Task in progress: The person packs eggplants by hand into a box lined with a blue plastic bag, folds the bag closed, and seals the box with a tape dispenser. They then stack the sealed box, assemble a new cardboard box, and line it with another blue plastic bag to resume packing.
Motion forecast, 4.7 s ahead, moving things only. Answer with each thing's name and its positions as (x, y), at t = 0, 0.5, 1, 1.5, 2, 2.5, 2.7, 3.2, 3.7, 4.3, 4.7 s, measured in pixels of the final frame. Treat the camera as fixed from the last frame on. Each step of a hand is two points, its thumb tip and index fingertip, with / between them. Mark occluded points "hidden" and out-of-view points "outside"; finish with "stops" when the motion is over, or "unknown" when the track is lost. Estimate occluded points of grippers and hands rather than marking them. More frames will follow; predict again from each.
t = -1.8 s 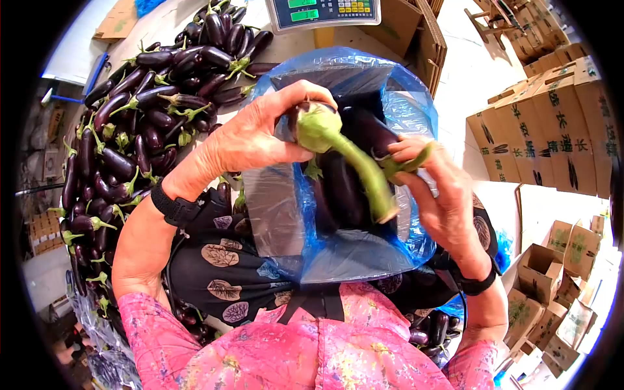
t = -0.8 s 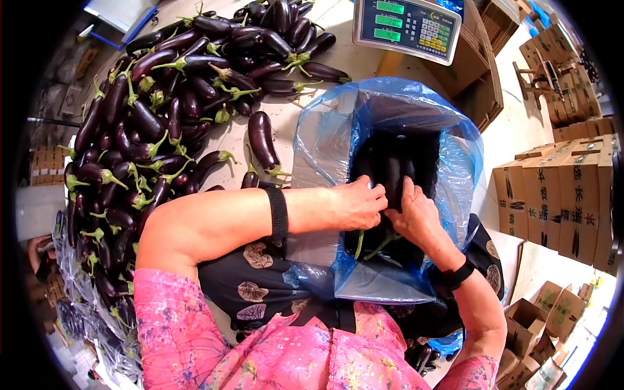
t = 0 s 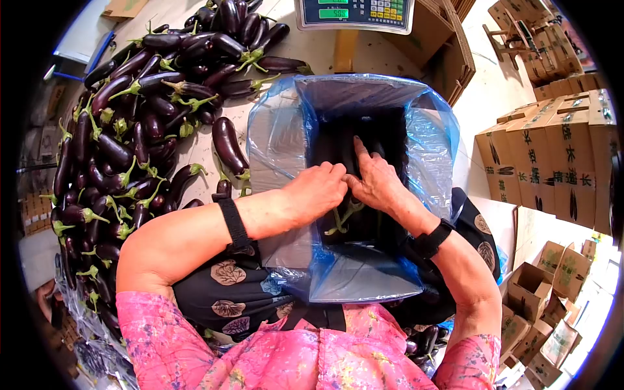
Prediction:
dark purple eggplant with a long stem: (332, 161) (321, 159) (325, 146) (333, 153) (330, 171) (348, 236) (352, 247) (343, 226) (336, 227) (326, 158) (323, 159)
long dark purple eggplant: (363, 161) (348, 165) (363, 162) (410, 172) (443, 178) (404, 207) (363, 223) (357, 211) (379, 190) (356, 158) (358, 163)
left hand: (327, 196)/(332, 189) (303, 125)/(309, 113) (294, 156)/(308, 138) (334, 195)/(335, 189) (349, 226)/(351, 218) (366, 290)/(370, 279) (372, 306)/(372, 288) (314, 261)/(346, 232) (322, 272)/(336, 268) (328, 203)/(336, 189) (323, 209)/(330, 200)
right hand: (346, 174)/(360, 135) (343, 171)/(357, 139) (372, 156)/(382, 134) (448, 175)/(431, 150) (474, 188)/(447, 164) (412, 218)/(407, 197) (378, 244)/(384, 208) (367, 222)/(380, 181) (375, 187)/(396, 150) (343, 151)/(367, 121) (344, 154)/(363, 120)

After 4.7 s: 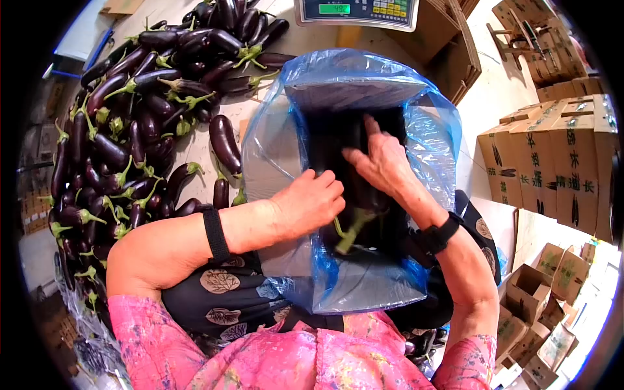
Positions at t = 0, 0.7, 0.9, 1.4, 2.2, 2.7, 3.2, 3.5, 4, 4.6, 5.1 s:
dark purple eggplant with a long stem: (323, 161) (319, 138) stops
long dark purple eggplant: (359, 168) (350, 162) (345, 166) (340, 142) (340, 142) (353, 144) stops
dark purple eggplant with a thin stem: (221, 194) hidden hidden hidden (211, 214) (209, 179) (362, 177) (365, 182) (385, 200) (379, 183) (372, 188)
blue plastic liner bag: (351, 180) (351, 180) (358, 187) (347, 157) (355, 151) stops
open cardboard box: (354, 190) (354, 190) (358, 192) (348, 162) (358, 158) stops
left hand: (322, 213)/(329, 204) (280, 136)/(263, 91) (283, 137)/(277, 116) (265, 94)/(264, 88) (213, 212)/(210, 202) (195, 122)/(249, 113) (380, 143)/(386, 140) (379, 165)/(378, 154) (381, 182)/(378, 152) (188, 120)/(195, 111) (222, 192)/(210, 184)
right hand: (345, 157)/(365, 121) (332, 161)/(361, 129) (340, 199)/(370, 162) (340, 163)/(372, 122) (380, 162)/(389, 127) (350, 196)/(348, 178) (354, 193)/(346, 176) (392, 190)/(391, 177) (398, 169)/(406, 136) (377, 165)/(377, 134) (359, 175)/(350, 145)

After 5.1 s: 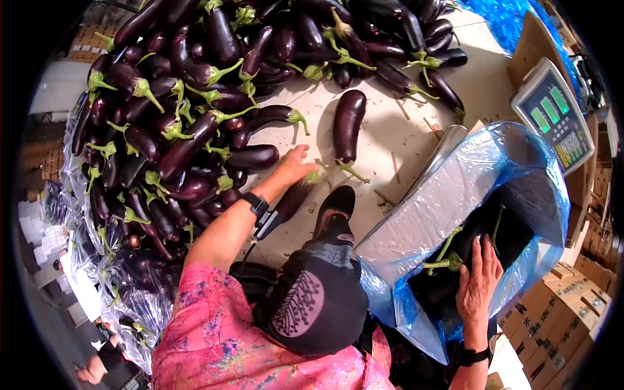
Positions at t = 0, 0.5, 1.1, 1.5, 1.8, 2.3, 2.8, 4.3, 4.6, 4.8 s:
plump reddish-purple eggplant: (293, 201) (304, 177) (421, 186) (450, 265) (444, 265) (436, 275) (447, 262) stops
glossy purple eggplant with a wide end: hidden hidden hidden hidden hidden hidden hidden (172, 237) (195, 268) (202, 286)
left hand: (316, 167)/(304, 147) (301, 159)/(319, 153) (453, 139)/(451, 146) (486, 264)/(481, 226) (465, 259)/(498, 238) (467, 277)/(499, 235) (257, 194)/(259, 186) (177, 235)/(166, 232) (188, 268)/(196, 263) (193, 290)/(207, 273)
right hand: (465, 266)/(478, 240) (465, 268)/(479, 240) (458, 275)/(485, 245) (460, 276)/(477, 256) (457, 279)/(480, 255) (459, 285)/(482, 255) (355, 354)/(351, 340) (382, 296)/(387, 294) stops

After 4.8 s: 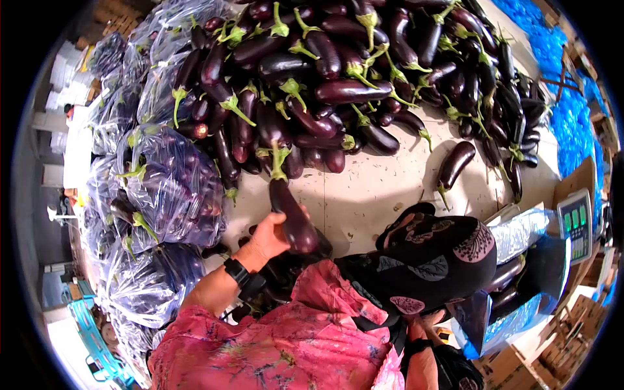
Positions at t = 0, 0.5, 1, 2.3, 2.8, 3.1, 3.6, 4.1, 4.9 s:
glossy purple eggplant with a wide end: (293, 216) (483, 145) (570, 199) (511, 306) (506, 301) (513, 302) (526, 302) (528, 304) (564, 301)
left hand: (284, 214)/(304, 207) (482, 118)/(485, 132) (587, 161)/(572, 183) (527, 296)/(542, 288) (505, 296)/(522, 298) (506, 298)/(525, 298) (513, 312)/(533, 303) (511, 313)/(527, 311) (551, 288)/(564, 280)
right hand: (416, 303)/(418, 303) (409, 289)/(411, 289) (411, 287)/(412, 285) (496, 302)/(510, 302) (496, 301)/(511, 302) (501, 311)/(516, 308) (517, 315)/(532, 307) (522, 320)/(535, 310) (524, 301)/(530, 294)

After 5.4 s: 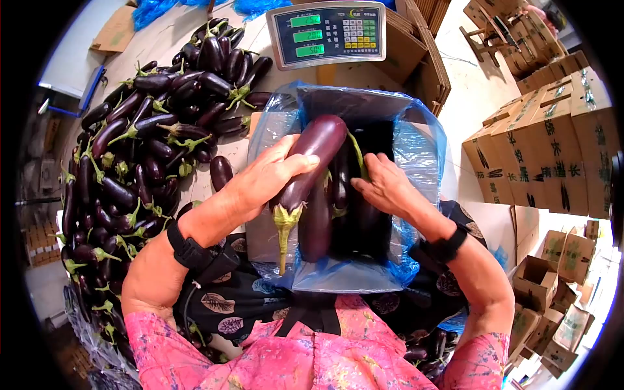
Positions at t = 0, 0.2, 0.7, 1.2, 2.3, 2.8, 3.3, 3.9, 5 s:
dark purple eggplant with a thin stem: (368, 213) (370, 229) (434, 233) (416, 223) (367, 212) (371, 211) (368, 212) (365, 219) (361, 218)
glossy purple eggplant with a wide end: (312, 164) (317, 169) (376, 177) (374, 176) (382, 149) stops
left hand: (314, 158)/(319, 148) (322, 167)/(324, 146) (379, 182)/(376, 140) (380, 161)/(372, 122) (323, 168)/(324, 138) (347, 186)/(357, 154) (324, 187)/(329, 161) (354, 227)/(376, 218) (363, 221)/(374, 212)
right hand: (355, 180)/(368, 169) (372, 212)/(379, 208) (456, 164)/(444, 174) (414, 150)/(419, 159) (364, 158)/(377, 163) (360, 157)/(372, 146) (354, 165)/(356, 151) (365, 151)/(360, 123) (390, 225)/(387, 218)

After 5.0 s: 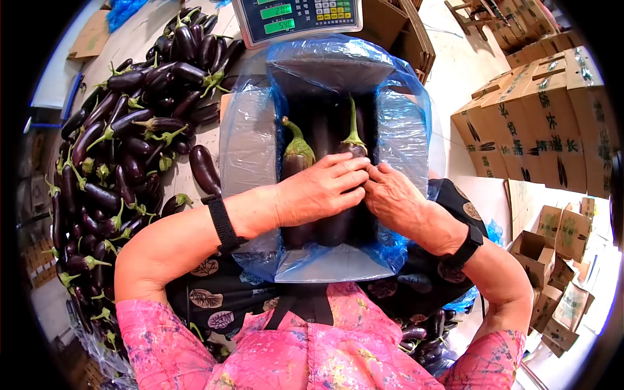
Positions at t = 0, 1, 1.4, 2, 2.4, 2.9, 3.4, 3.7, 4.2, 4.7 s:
dark purple eggplant with a thin stem: (341, 198) (350, 193) (352, 195) (355, 193) (354, 190) stops
blue plastic liner bag: (326, 161) (326, 161) (326, 161) (326, 161) (326, 161) (339, 153) (329, 164) (337, 184) (350, 191) (340, 197)
left hand: (345, 201)/(356, 191) (308, 164)/(312, 123) (307, 152)/(293, 116) (310, 171)/(316, 134) (313, 163)/(317, 130) (267, 77)/(267, 50) (234, 97)/(242, 96) (284, 151)/(285, 137) (300, 190)/(304, 182) (268, 267)/(275, 256)
right hand: (376, 203)/(372, 196) (350, 202)/(365, 184) (339, 173)/(349, 135) (337, 170)/(346, 135) (339, 165)/(348, 128) (385, 80)/(387, 65) (384, 172)/(375, 161) (409, 169)/(410, 132) (361, 234)/(350, 229) (399, 214)/(411, 180)

